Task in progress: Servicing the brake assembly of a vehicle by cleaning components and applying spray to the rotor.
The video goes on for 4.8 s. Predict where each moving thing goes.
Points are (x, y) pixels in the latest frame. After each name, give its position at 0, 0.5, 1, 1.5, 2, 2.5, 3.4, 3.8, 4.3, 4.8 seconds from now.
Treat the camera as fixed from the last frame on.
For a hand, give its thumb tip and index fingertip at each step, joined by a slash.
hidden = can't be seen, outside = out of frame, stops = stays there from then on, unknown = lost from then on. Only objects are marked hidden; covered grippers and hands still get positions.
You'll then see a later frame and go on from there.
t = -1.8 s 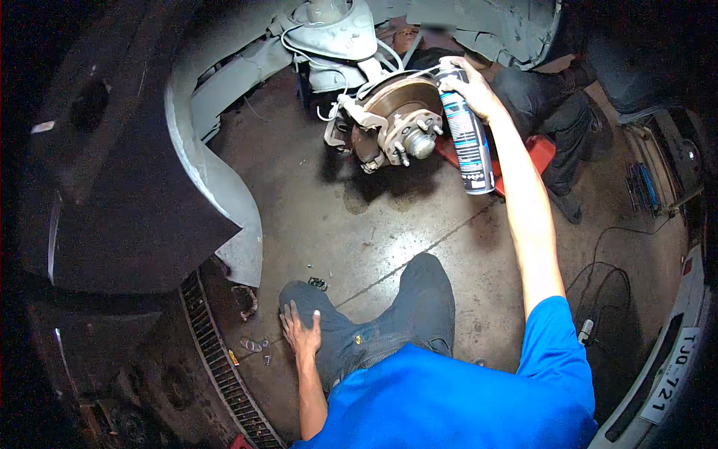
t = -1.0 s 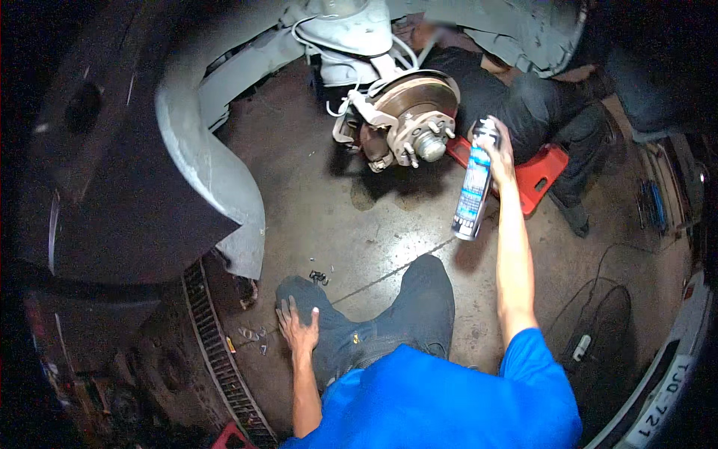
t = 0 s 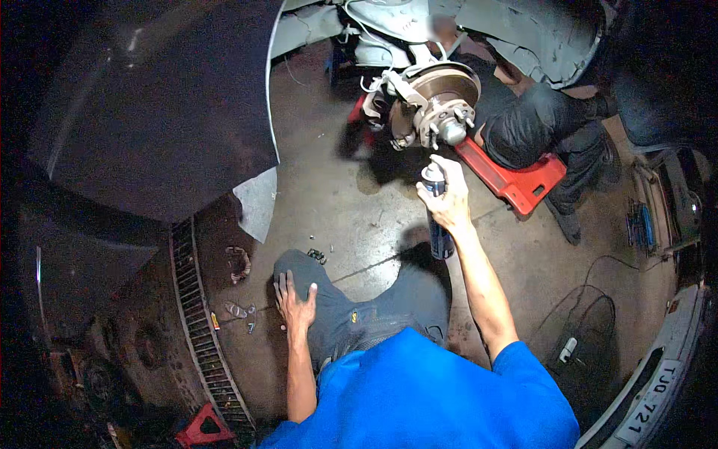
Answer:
aerosol spray can: (438, 213) (431, 215) (444, 207) (474, 157) (425, 184) (407, 180) (390, 193) (388, 193) (389, 176) (391, 196)
right hand: (420, 185)/(432, 156) (417, 189)/(431, 163) (458, 175)/(479, 166) (474, 118)/(493, 96) (402, 155)/(412, 121) (390, 143)/(406, 113) (376, 157)/(394, 131) (373, 157)/(392, 130) (374, 139)/(395, 113) (374, 157)/(391, 131)

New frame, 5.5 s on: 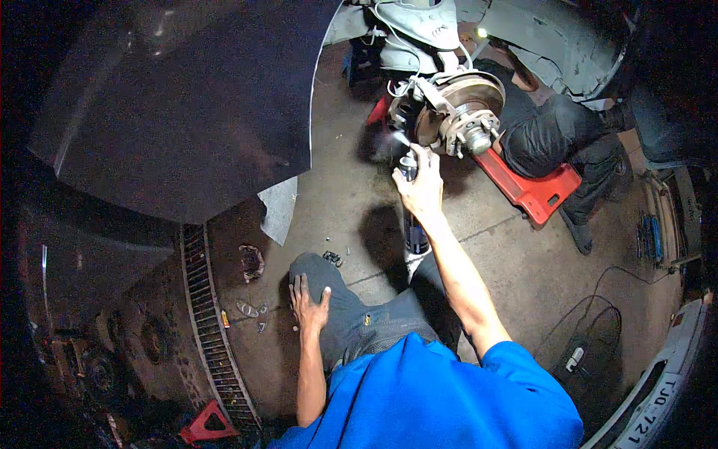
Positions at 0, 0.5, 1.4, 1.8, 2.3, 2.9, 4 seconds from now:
aerosol spray can: (413, 207) (415, 187) (415, 192) (419, 201) (417, 186) (415, 181) (416, 198)
right hand: (396, 169)/(412, 141) (399, 148)/(418, 121) (401, 157)/(423, 131) (400, 166)/(419, 142) (398, 146)/(421, 121) (397, 141)/(420, 115) (395, 161)/(414, 135)

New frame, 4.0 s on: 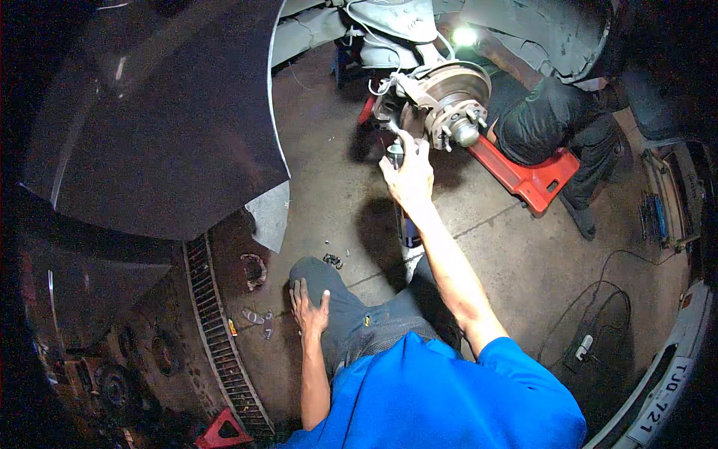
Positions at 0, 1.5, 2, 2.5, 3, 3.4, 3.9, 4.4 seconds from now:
aerosol spray can: (404, 196) (351, 255) (239, 373) (266, 383) (259, 385) stops
right hand: (385, 160)/(402, 132) (362, 213)/(366, 179) (322, 295)/(316, 289) (428, 289)/(431, 278) (436, 304)/(434, 299) (442, 295)/(450, 289) (473, 262)/(480, 260) (433, 276)/(441, 264)

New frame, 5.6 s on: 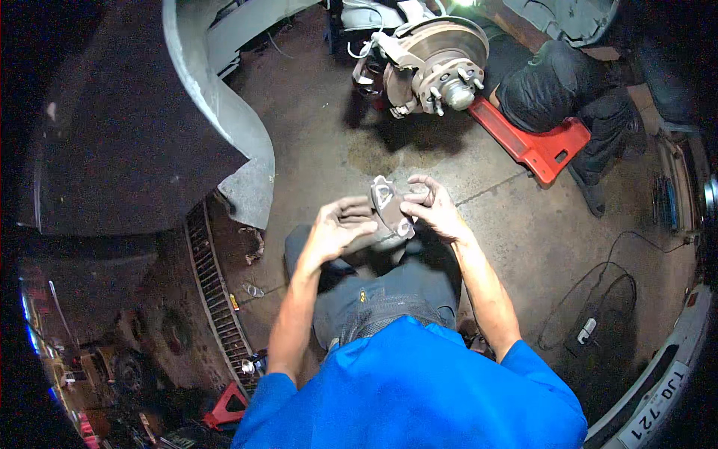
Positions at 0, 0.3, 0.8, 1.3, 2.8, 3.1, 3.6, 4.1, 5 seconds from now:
brake pad: (390, 207) (387, 182) (403, 104) (401, 94) (399, 94) (403, 87) (403, 87) (403, 93) (403, 93)
left hand: (376, 230)/(366, 199) (389, 197)/(382, 189) (404, 119)/(394, 112) (399, 112)/(390, 104) (394, 111)/(381, 106) (393, 104)/(385, 98) (395, 102)/(384, 100) (313, 230)/(300, 225) (286, 273)/(286, 278)
right hand: (403, 208)/(407, 182) (403, 183)/(413, 156) (427, 228)/(448, 219) (425, 226)/(447, 216) (426, 182)/(441, 176) (403, 103)/(422, 105) (403, 102)/(406, 98) (430, 215)/(442, 205) (458, 236)/(472, 232)

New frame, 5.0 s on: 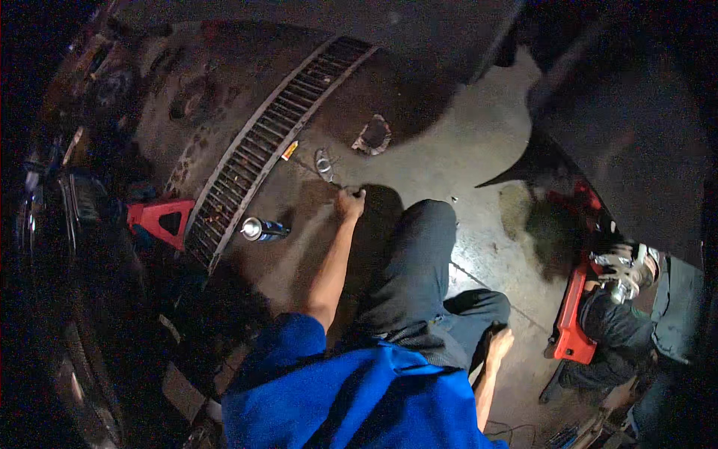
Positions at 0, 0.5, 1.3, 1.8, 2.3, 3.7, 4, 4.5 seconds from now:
brake pad: (324, 165) (381, 194) (532, 285) (560, 330) (577, 284) (572, 219) hidden hidden
left hand: (362, 189)/(354, 191) (315, 162)/(304, 155) (514, 295)/(522, 238) (543, 323)/(558, 301) (554, 276)/(559, 264) (573, 220)/(566, 213) (578, 210)/(575, 198) (619, 162)/(622, 147)
right hand: (495, 323)/(501, 329) (497, 343)/(503, 353) (517, 328)/(531, 321) (543, 337)/(565, 340) (566, 296)/(584, 289) (569, 194)/(573, 195) (591, 178)/(596, 178) (590, 136)/(593, 135)

